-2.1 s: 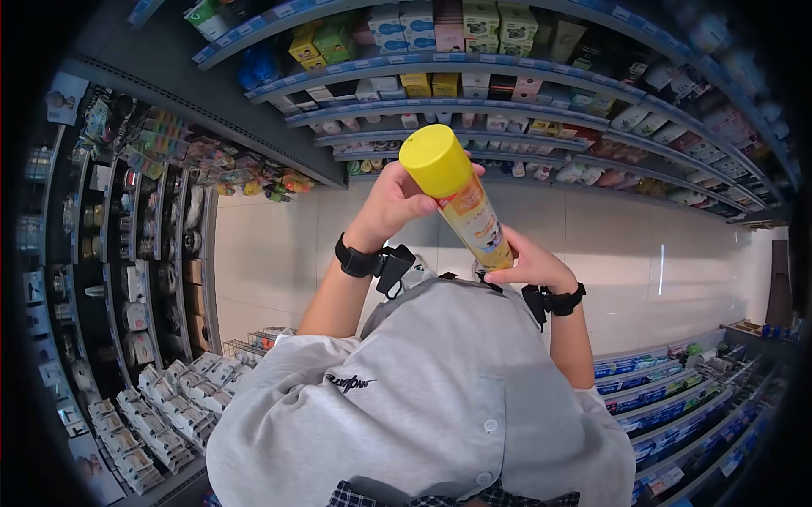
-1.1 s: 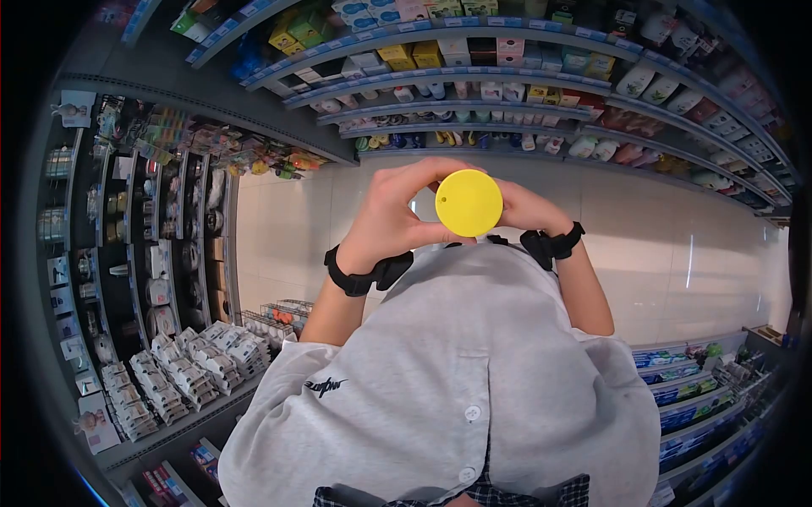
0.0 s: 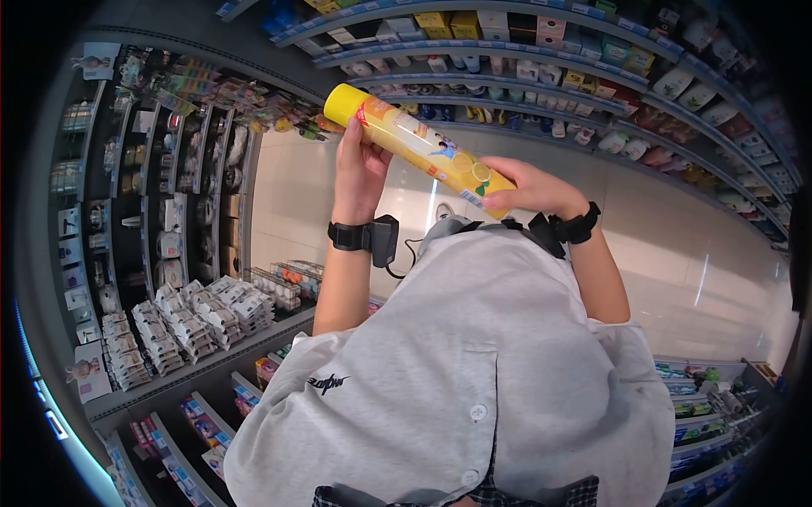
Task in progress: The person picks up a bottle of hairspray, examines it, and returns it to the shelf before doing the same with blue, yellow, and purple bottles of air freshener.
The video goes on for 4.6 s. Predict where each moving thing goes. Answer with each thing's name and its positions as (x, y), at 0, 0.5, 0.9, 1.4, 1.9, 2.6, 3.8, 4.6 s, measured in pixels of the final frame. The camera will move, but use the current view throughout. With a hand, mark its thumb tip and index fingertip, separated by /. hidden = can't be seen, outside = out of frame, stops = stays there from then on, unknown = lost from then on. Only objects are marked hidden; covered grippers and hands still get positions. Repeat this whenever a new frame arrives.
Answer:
yellow lemon air freshener can: (421, 147) (432, 148) (441, 153) (436, 157) (423, 149) (411, 151) (326, 123) (277, 121)
left hand: (347, 120)/(372, 109) (351, 121)/(382, 100) (373, 122)/(405, 125) (371, 126)/(399, 121) (350, 137)/(381, 118) (339, 143)/(379, 119) (277, 118)/(319, 101) (247, 123)/(270, 99)
right hand: (480, 204)/(466, 178) (505, 202)/(474, 198) (497, 191)/(482, 194) (499, 187)/(481, 189) (489, 200)/(470, 162) (489, 181)/(469, 162) (386, 123)/(377, 130) (317, 141)/(328, 133)

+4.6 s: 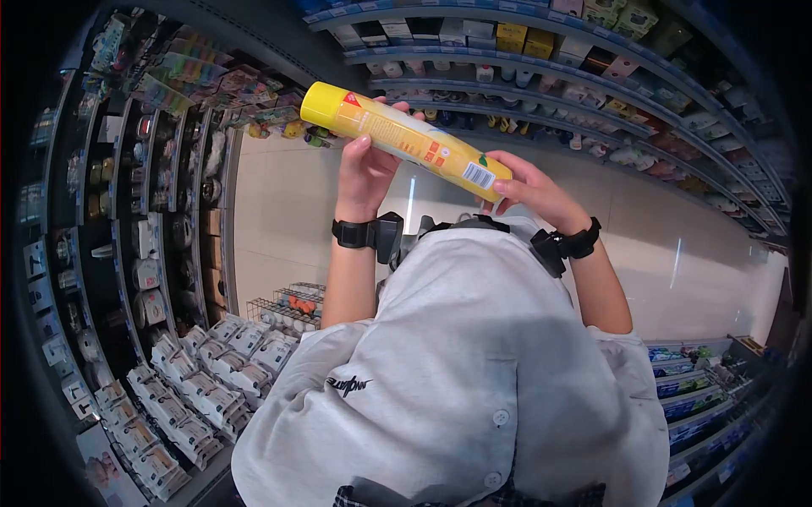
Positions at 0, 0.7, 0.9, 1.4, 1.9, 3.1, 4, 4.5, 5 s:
yellow lemon air freshener can: (409, 138) (387, 154) (391, 158) (389, 163) (402, 163) (392, 155) (378, 175) (383, 181) (386, 176)
left hand: (365, 135)/(384, 99) (352, 147)/(371, 117) (355, 154)/(377, 121) (356, 165)/(374, 133) (376, 162)/(385, 146) (376, 157)/(376, 132) (367, 203)/(358, 148) (370, 219)/(368, 153) (371, 206)/(373, 142)
right hand: (492, 184)/(476, 166) (479, 182)/(457, 183) (468, 193)/(451, 199) (463, 207)/(467, 189) (477, 200)/(477, 171) (478, 204)/(473, 148) (470, 208)/(462, 161) (472, 211)/(464, 157) (472, 210)/(460, 176)

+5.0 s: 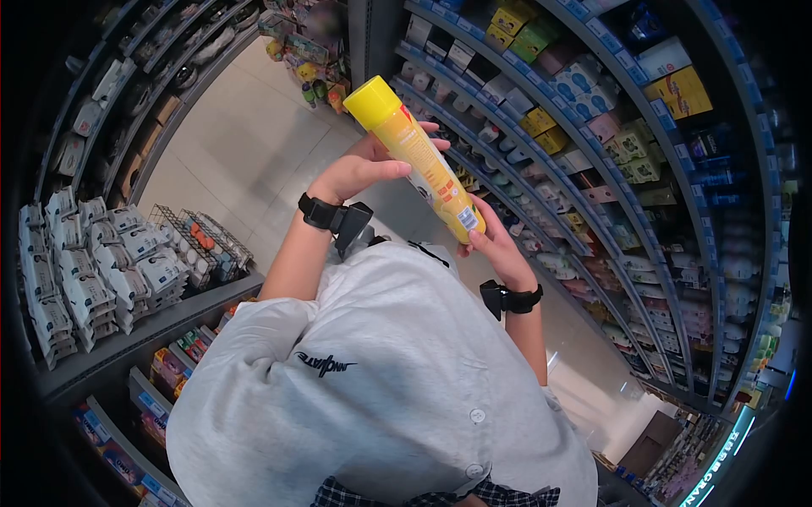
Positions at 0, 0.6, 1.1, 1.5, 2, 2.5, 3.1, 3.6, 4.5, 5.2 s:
yellow lemon air freshener can: (421, 161) (425, 156) (429, 149) (436, 149) (437, 145) (439, 142) (458, 127) (497, 113) hidden hidden
left hand: (413, 176)/(435, 128) (420, 173)/(438, 129) (425, 137)/(421, 123) (429, 144)/(436, 121) (430, 137)/(437, 126) (430, 143)/(444, 117) (455, 150)/(462, 110) (493, 151)/(505, 98) unknown
right hand: (471, 230)/(463, 200) (484, 209)/(448, 213) (462, 220)/(444, 199) (467, 228)/(440, 216) (444, 234)/(445, 209) (474, 211)/(441, 211) (481, 222)/(443, 205) (477, 193)/(484, 165) unknown

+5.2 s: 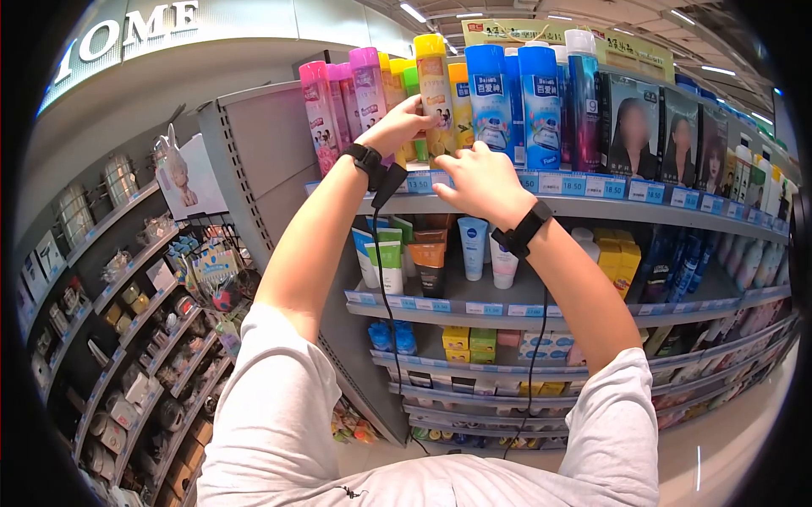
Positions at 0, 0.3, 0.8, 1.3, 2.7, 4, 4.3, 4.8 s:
purple lavender air freshener can: (372, 103) (372, 103) (371, 111) (372, 107) (404, 473) outside outside outside
left hand: (441, 116)/(444, 104) (440, 117)/(441, 109) (381, 105)/(348, 92) (391, 112)/(369, 102) (353, 463)/(371, 454) (385, 497)/(399, 485) (383, 498)/(397, 490) outside/(383, 504)
right hand: (441, 188)/(449, 165) (441, 193)/(448, 170) (388, 196)/(390, 174) (386, 194)/(394, 174) outside/(449, 485) outside outside outside

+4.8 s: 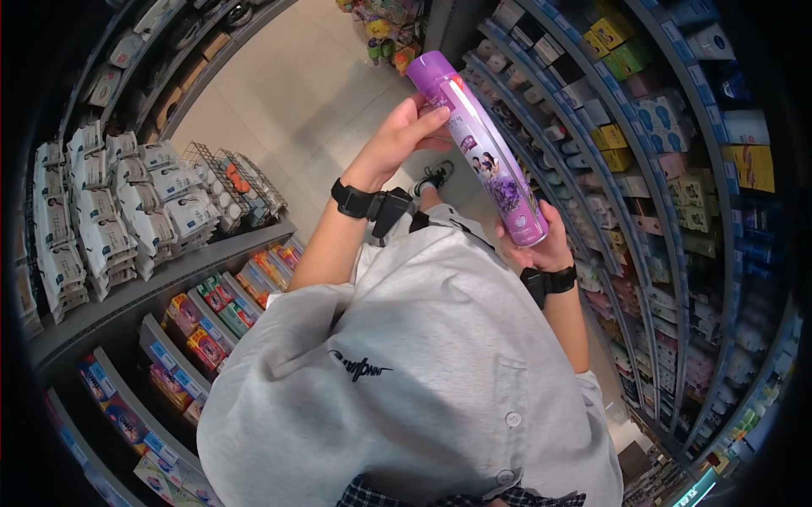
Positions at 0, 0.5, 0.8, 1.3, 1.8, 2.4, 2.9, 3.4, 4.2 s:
purple lavender air freshener can: (481, 146) (446, 137) (403, 136) (406, 116) (437, 122) (471, 123) (487, 119) (488, 122) (476, 128)
left hand: (445, 106)/(454, 99) (405, 108)/(401, 74) (363, 108)/(331, 65) (357, 86)/(337, 72) (384, 75)/(398, 81) (416, 68)/(441, 67) (446, 60)/(462, 72) (444, 61)/(467, 61) (427, 83)/(460, 55)
right hand: (546, 195)/(499, 218) (489, 215)/(463, 200) (449, 213)/(436, 190) (459, 179)/(450, 171) (484, 182)/(478, 165) (532, 192)/(510, 170) (523, 203)/(528, 161) (554, 187)/(518, 178) (525, 205)/(514, 179)

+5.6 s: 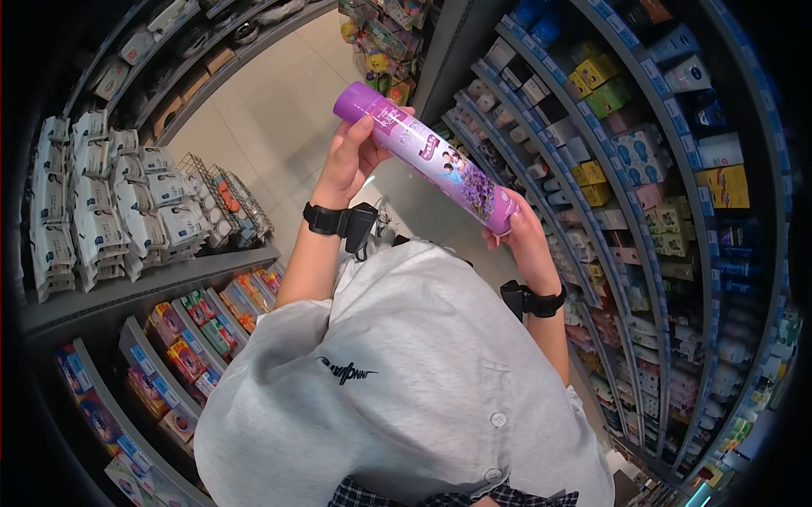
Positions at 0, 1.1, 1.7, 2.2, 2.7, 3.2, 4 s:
purple lavender air freshener can: (429, 153) (446, 160) (453, 157) (450, 168) (462, 175) (468, 174) (497, 143)
left hand: (365, 110)/(392, 101) (396, 112)/(411, 112) (403, 117)/(415, 116) (401, 132)/(422, 116) (411, 139)/(439, 119) (418, 129)/(447, 120) (460, 124)/(496, 84)
right hand: (511, 212)/(491, 192) (510, 222)/(505, 195) (505, 224)/(516, 189) (508, 241)/(507, 207) (514, 251)/(524, 208) (514, 249)/(531, 206) (523, 219)/(541, 179)

